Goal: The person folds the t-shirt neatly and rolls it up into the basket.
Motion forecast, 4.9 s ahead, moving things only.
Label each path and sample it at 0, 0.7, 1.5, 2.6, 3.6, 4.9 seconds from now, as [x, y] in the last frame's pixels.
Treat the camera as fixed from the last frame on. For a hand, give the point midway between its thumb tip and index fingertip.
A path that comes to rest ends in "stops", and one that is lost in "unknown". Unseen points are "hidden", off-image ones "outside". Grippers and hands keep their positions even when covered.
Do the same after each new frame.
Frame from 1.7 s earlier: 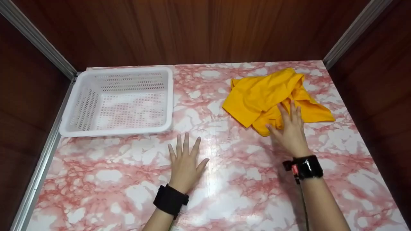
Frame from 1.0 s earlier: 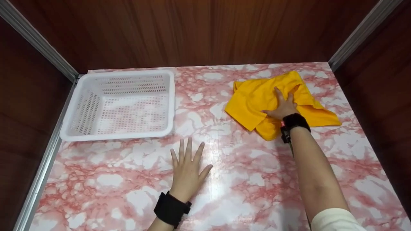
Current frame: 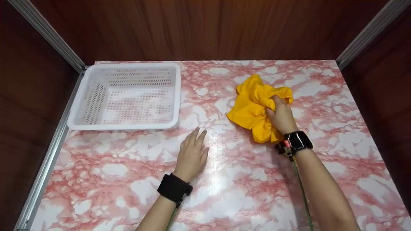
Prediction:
yellow t-shirt: [260, 108] [228, 134] [224, 151] [225, 154] [224, 143] [266, 125]
left hand: [210, 137] [210, 145] [223, 142] [230, 113] [221, 89] [197, 96]
right hand: [271, 102] [237, 134] [252, 140] [249, 120] [247, 158] [344, 91]

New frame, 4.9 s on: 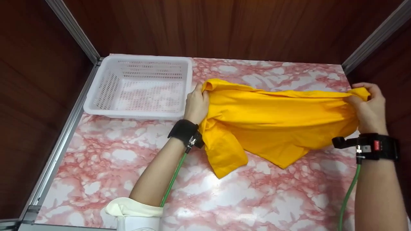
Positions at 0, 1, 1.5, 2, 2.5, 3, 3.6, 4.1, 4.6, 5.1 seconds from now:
yellow t-shirt: [273, 119] [268, 118] [257, 123] [257, 122] [254, 121] [254, 120] [254, 115] [254, 115] [254, 117] [249, 114]
left hand: [209, 88] [206, 95] [224, 94] [231, 87] [235, 90] [231, 90] [207, 66] [234, 95] [229, 111] [225, 104]
right hand: [349, 90] [354, 76] [322, 107] [311, 101] [290, 99] [287, 101] [289, 100] [291, 108] [288, 114] [284, 109]

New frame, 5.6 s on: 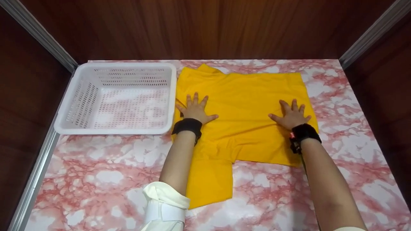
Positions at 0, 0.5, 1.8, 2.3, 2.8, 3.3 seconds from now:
left hand: [216, 104] [216, 101] [215, 180] [208, 192] [203, 191] [200, 193]
right hand: [278, 106] [277, 100] [300, 147] [312, 142] [321, 148] [321, 150]

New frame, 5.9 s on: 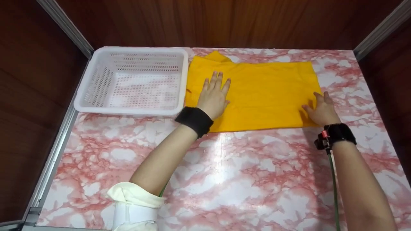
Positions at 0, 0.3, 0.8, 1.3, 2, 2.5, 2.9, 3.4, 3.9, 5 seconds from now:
yellow t-shirt: [252, 96] [253, 97] [253, 99] [254, 106] [254, 114] [253, 119] [253, 123] stops
right hand: [311, 96] [300, 104] [296, 110] [298, 118] [299, 128] unknown

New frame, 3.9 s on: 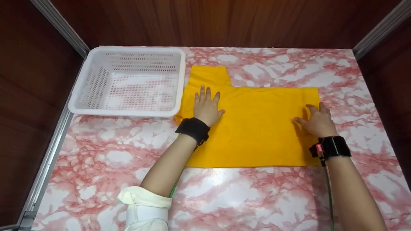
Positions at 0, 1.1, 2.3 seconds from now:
left hand: [225, 100] [215, 77] [210, 71]
right hand: [303, 110] [302, 87] [305, 93]

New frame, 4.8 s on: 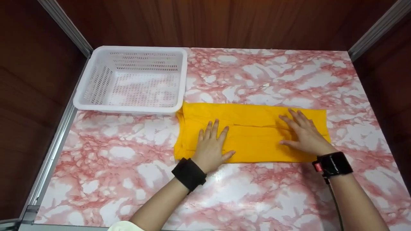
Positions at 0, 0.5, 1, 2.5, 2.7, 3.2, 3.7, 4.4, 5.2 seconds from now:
yellow t-shirt: [252, 133] [251, 133] [252, 133] [250, 125] [250, 123] [249, 120] [246, 117] [243, 113] [242, 115]
left hand: [234, 138] [239, 144] [240, 141] [235, 128] [235, 125] [233, 118] [231, 111] [225, 101] [245, 119]
right hand: [284, 128] [263, 133] [262, 136] [257, 130] [256, 128] [253, 125] [250, 122] [244, 118] [247, 104]

